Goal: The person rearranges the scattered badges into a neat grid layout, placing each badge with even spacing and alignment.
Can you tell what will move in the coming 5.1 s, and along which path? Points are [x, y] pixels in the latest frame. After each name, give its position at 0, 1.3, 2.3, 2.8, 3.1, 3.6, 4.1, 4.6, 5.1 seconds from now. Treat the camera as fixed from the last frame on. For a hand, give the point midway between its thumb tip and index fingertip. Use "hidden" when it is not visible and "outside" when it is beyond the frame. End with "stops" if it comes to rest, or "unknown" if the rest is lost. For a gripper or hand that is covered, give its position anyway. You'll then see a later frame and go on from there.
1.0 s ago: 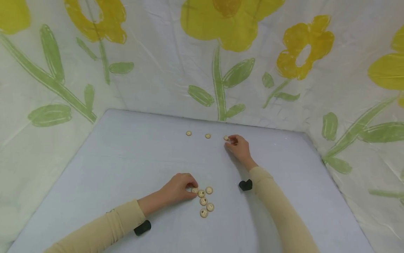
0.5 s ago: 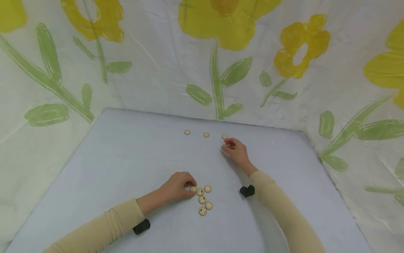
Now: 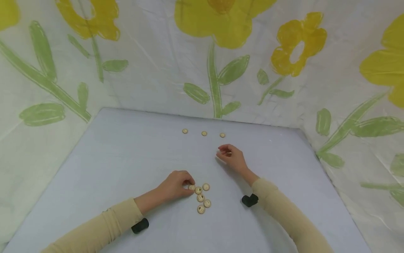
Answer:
round wooden badge: [192, 188] [192, 188] [192, 188] [192, 188] [192, 188] [190, 179] [188, 165] [188, 153] [186, 147]
left hand: [191, 188] [191, 188] [192, 188] [191, 188] [191, 189] [190, 179] [187, 166] [187, 154] [184, 147]
right hand: [216, 152] [211, 182] [205, 203] stops

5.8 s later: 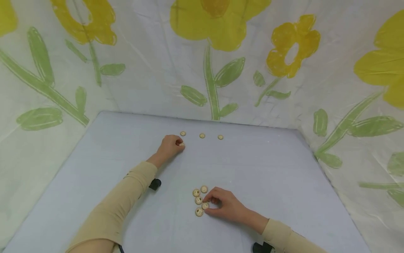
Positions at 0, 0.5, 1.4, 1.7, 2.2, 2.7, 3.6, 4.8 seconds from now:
left hand: [180, 145] [180, 144] [180, 144] [182, 145] [185, 153] [190, 166] [194, 185] [195, 193]

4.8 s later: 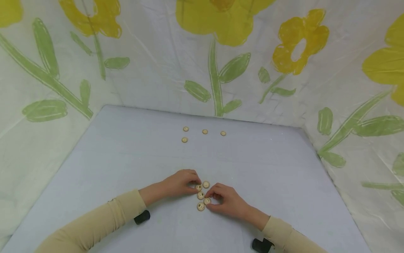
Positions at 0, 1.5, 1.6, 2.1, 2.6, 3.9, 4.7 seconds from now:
round wooden badge: [207, 201] [208, 172] [207, 169] [207, 157] [206, 148] [204, 141] [204, 142]
right hand: [204, 202] [205, 173] [204, 170] [203, 158] [203, 148] [202, 142] [203, 142]

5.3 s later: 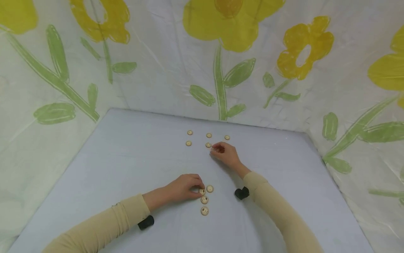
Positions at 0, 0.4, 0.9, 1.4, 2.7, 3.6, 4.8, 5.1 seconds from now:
round wooden badge with dark mark: [205, 211] [205, 211] [205, 211] [205, 211] [205, 211] [205, 210] [208, 204] [211, 197]
right hand: [210, 150] [210, 156] [211, 165] [211, 176] [207, 206] [202, 211] [206, 205] [209, 197]

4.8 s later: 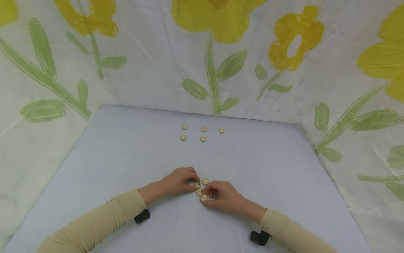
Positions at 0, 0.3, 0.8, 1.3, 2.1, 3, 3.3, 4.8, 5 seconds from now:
round wooden badge with dark mark: [203, 197] [206, 190] [209, 179] [215, 166] [220, 151] [222, 143] stops
right hand: [201, 198] [204, 191] [208, 180] [213, 167] [218, 152] [220, 143] [220, 142] [219, 147] [217, 150]

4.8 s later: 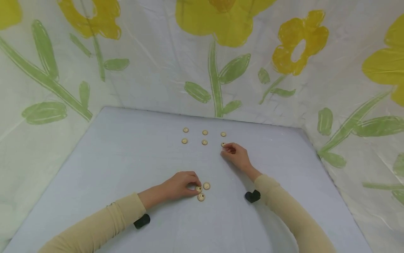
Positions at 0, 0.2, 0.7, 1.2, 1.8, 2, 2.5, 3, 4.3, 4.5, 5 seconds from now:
round wooden badge with dark mark: [198, 189] [198, 189] [198, 189] [198, 189] [198, 189] [198, 189] [199, 189] [197, 185] [184, 155] stops
left hand: [197, 191] [197, 191] [198, 191] [198, 190] [198, 190] [198, 190] [198, 190] [195, 186] [183, 155] [181, 155] [179, 155]
right hand: [221, 150] [219, 153] [214, 162] [210, 173] [206, 185] [205, 186] stops

